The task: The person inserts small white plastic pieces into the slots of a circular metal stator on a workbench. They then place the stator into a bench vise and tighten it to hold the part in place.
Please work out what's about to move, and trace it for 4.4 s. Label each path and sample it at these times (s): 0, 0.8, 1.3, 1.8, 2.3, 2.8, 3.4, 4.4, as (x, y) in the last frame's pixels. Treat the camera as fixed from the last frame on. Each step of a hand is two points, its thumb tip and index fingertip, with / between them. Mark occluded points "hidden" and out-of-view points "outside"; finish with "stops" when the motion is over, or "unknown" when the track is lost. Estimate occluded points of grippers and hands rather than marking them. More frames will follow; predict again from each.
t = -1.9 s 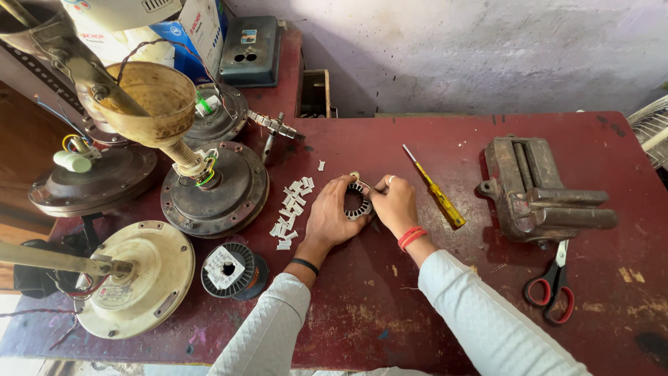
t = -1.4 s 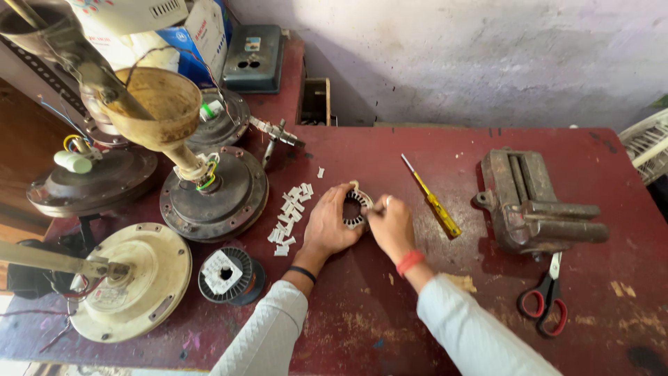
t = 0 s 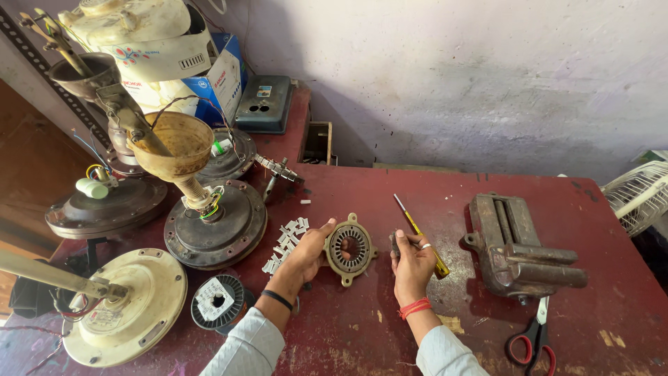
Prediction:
small dark abrasive piece: (395, 243) (389, 241) (384, 241) (370, 247) (367, 253) (364, 240) (364, 235) (362, 233)
left hand: (331, 219)/(348, 236) (307, 214)/(308, 203) (347, 254)/(324, 211) (361, 273)/(342, 220) stops
right hand: (399, 232)/(402, 240) (393, 232)/(395, 239) (377, 237)/(379, 241) (363, 248)/(368, 250) (362, 248)/(366, 251) (360, 242)/(366, 247) stops

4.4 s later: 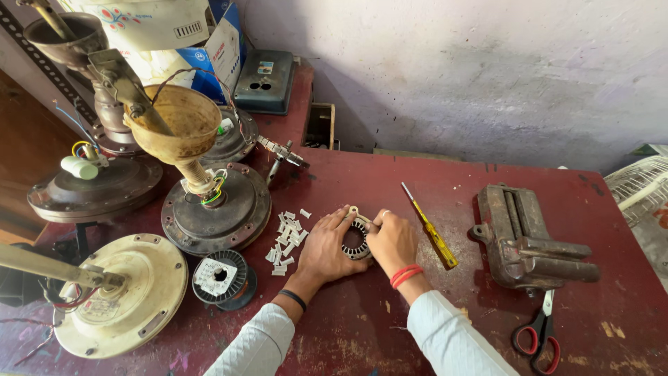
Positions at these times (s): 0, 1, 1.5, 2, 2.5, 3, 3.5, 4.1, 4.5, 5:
small dark abrasive piece: (371, 226) (373, 223) (382, 246) (374, 226) (378, 244) (371, 225) (373, 244) (369, 231) (371, 243) (373, 228)

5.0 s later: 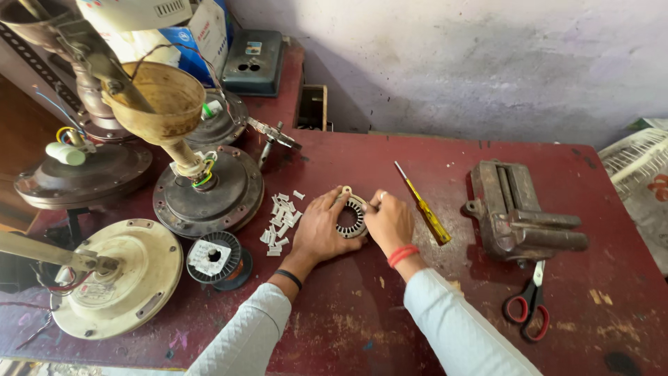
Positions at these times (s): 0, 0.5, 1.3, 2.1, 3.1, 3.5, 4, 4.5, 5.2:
small dark abrasive piece: (367, 207) (370, 210) (367, 220) (367, 203) (383, 195) (365, 202) (360, 197) stops
left hand: (361, 244)/(346, 191) (365, 242)/(344, 190) (362, 235)/(341, 186) (362, 240)/(340, 189) (368, 240)/(352, 186) (365, 231)/(341, 187) stops
right hand: (364, 210)/(372, 216) (367, 205)/(375, 212) (360, 208)/(366, 211) (363, 204)/(370, 211) (377, 198)/(377, 198) (358, 204)/(362, 200) stops

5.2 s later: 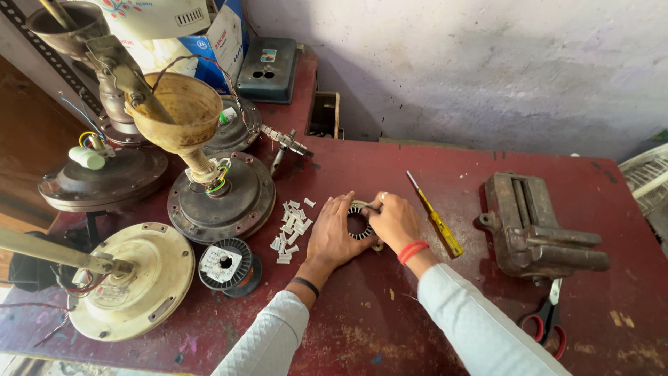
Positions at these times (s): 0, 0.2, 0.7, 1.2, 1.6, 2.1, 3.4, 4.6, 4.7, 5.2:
small dark abrasive piece: (367, 210) (369, 205) (370, 206) (374, 215) (373, 216) (362, 203) (375, 234) (371, 217) (368, 231) (394, 212)
left hand: (379, 240)/(349, 191) (380, 241)/(350, 194) (374, 236)/(353, 194) (377, 236)/(353, 193) (380, 238)/(353, 193) (381, 239)/(351, 194) (345, 222)/(348, 194) (343, 223)/(347, 197) (343, 221)/(347, 196) (343, 229)/(328, 199)
right hand: (364, 209)/(373, 213) (364, 206)/(375, 210) (367, 209)/(377, 214) (363, 209)/(375, 208) (364, 212)/(374, 212) (360, 205)/(372, 206) (367, 225)/(379, 228) (369, 221)/(377, 226) (366, 225)/(371, 228) (396, 211)/(401, 215)

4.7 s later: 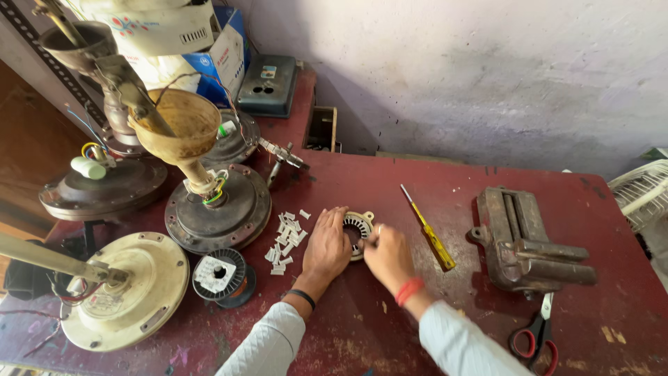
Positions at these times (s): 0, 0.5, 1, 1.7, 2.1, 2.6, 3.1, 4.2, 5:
small dark abrasive piece: (364, 243) (390, 225) (384, 227) (373, 233) (375, 244) (374, 244) (377, 238) (383, 239) (373, 248)
left hand: (340, 233)/(344, 208) (339, 241)/(326, 211) (361, 261)/(332, 203) (368, 270)/(350, 212) (375, 267)/(347, 212) stops
right hand: (362, 237)/(367, 240) (391, 224)/(396, 228) (382, 226)/(388, 232) (373, 232)/(380, 238) (373, 240)/(378, 243) (373, 243)/(379, 247) (376, 244)/(380, 247) (380, 240)/(386, 245) (370, 242)/(377, 247)

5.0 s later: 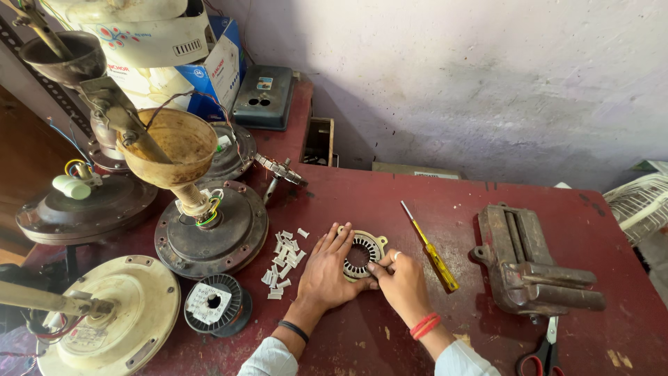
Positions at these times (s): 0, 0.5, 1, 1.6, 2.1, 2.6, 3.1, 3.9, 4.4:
small dark abrasive piece: (374, 266) (375, 255) (374, 259) (375, 261) (377, 248) (379, 262) (381, 247) (378, 254) (377, 253)

